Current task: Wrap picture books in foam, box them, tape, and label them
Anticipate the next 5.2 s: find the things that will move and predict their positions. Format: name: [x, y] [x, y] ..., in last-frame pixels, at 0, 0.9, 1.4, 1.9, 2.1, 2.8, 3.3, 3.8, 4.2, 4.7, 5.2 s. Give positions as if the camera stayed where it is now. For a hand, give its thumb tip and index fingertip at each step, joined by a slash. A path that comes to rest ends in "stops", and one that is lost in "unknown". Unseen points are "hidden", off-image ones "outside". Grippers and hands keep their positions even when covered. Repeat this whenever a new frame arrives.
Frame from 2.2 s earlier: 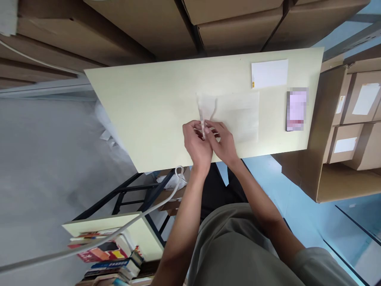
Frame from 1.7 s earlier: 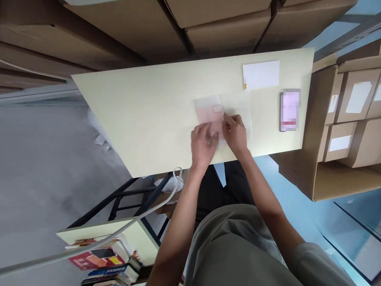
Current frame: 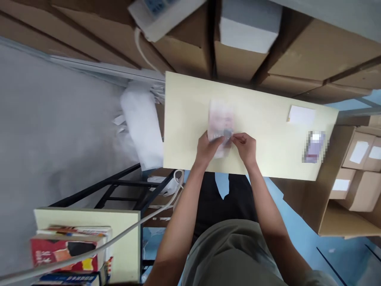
picture book in white foam wrap: [221, 127] [190, 112] stops
brown cardboard box: hidden hidden hidden outside outside outside hidden outside [235, 225] [266, 171] [266, 175]
left hand: [223, 137]/[218, 133] [160, 144]/[164, 141] outside outside outside outside outside outside [156, 236]/[150, 207] [221, 173]/[205, 143] [228, 183]/[220, 180]
right hand: [230, 136]/[231, 137] [187, 142]/[190, 145] [94, 262]/[107, 246] outside outside outside outside outside [314, 250]/[311, 223] [329, 202]/[322, 172] [312, 185]/[309, 183]

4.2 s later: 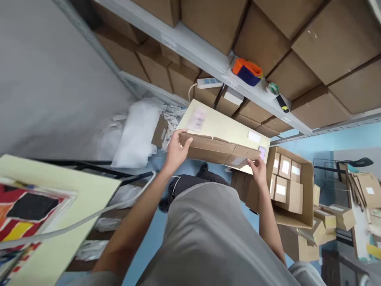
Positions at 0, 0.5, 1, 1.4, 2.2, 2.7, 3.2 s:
brown cardboard box: [219, 150] [233, 142] [233, 146] [232, 145] [234, 144] [237, 141] [232, 142]
left hand: [192, 138]/[188, 133] [215, 134]/[212, 120] [219, 135]/[215, 135] [218, 140]/[217, 136] [229, 153]/[228, 140] [227, 139]/[227, 129] [224, 133]/[217, 129]
right hand: [248, 158]/[250, 161] [256, 152]/[258, 151] [253, 154]/[252, 155] [249, 147]/[250, 145] [238, 159]/[241, 147] [252, 146]/[254, 142] [250, 143]/[244, 141]

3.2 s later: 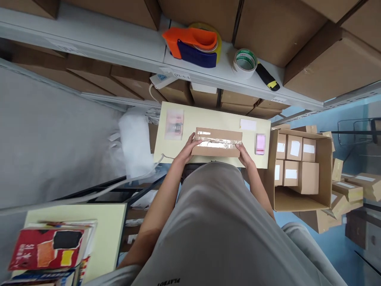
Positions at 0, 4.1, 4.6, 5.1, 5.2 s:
brown cardboard box: [218, 143] [206, 148] [212, 148] [209, 139] [210, 137]
right hand: [237, 143]/[233, 138] [230, 145]/[231, 144] [230, 141]/[230, 139] [225, 132]/[227, 134] [223, 129]/[226, 132]

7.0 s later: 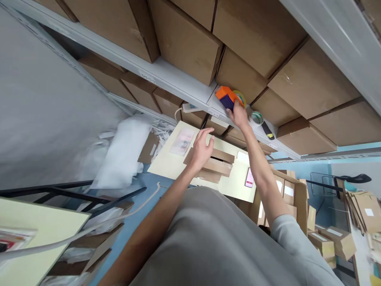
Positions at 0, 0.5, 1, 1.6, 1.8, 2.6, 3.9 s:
orange and blue tape dispenser: [229, 98] [223, 148] [232, 158] [240, 162] [242, 159] [230, 161] [220, 158]
left hand: [212, 136]/[213, 130] [220, 161]/[216, 155] [216, 164]/[211, 151] [212, 178]/[211, 153] [210, 175]/[204, 163] [199, 164]/[191, 163] [186, 151]/[182, 153]
right hand: [228, 109]/[233, 103] [217, 160]/[224, 149] [225, 171]/[233, 161] [233, 174]/[241, 166] [231, 172]/[241, 162] [223, 174]/[232, 165] [220, 163]/[226, 164]

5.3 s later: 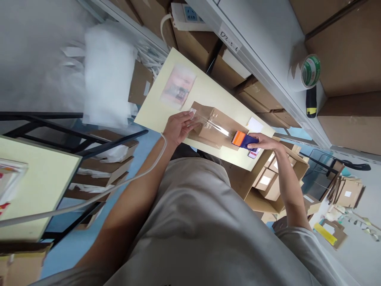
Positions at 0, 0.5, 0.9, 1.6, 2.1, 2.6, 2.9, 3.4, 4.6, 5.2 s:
orange and blue tape dispenser: [245, 141] [245, 140] [243, 139] [239, 136] [238, 137] [241, 141] [247, 151] [247, 153] [266, 170] [245, 156]
left hand: [196, 114]/[191, 114] [194, 113]/[190, 113] [193, 114]/[190, 113] [196, 116]/[192, 116] [201, 116]/[198, 116] [203, 121]/[202, 121] [213, 128]/[212, 128] [219, 130]/[218, 118] [233, 135]/[231, 121] [233, 136]/[229, 122]
right hand: [246, 149]/[246, 144] [247, 148]/[247, 144] [245, 147]/[244, 144] [240, 146]/[241, 141] [240, 148]/[239, 143] [243, 153]/[244, 148] [250, 162]/[249, 157] [250, 163]/[249, 159] [271, 179]/[269, 177] [246, 161]/[248, 158]

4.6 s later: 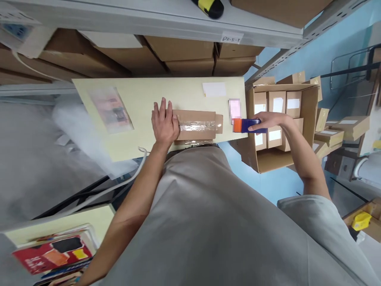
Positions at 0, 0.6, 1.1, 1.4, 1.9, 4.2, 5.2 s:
brown cardboard box: [195, 127] [195, 127] [195, 127] [195, 127] [195, 127] [173, 109] [173, 112]
orange and blue tape dispenser: [248, 126] [226, 125] [223, 119] [205, 123] [217, 116] [208, 122] [208, 122]
left hand: [181, 115]/[172, 101] [182, 117]/[172, 104] [171, 116]/[165, 105] [144, 119]/[136, 109] [133, 123]/[129, 111] unknown
right hand: [248, 133]/[253, 131] [225, 130]/[229, 125] [215, 124]/[219, 120] [199, 129]/[206, 124] [211, 122]/[216, 118] [180, 114]/[186, 107] [162, 97]/[162, 98]

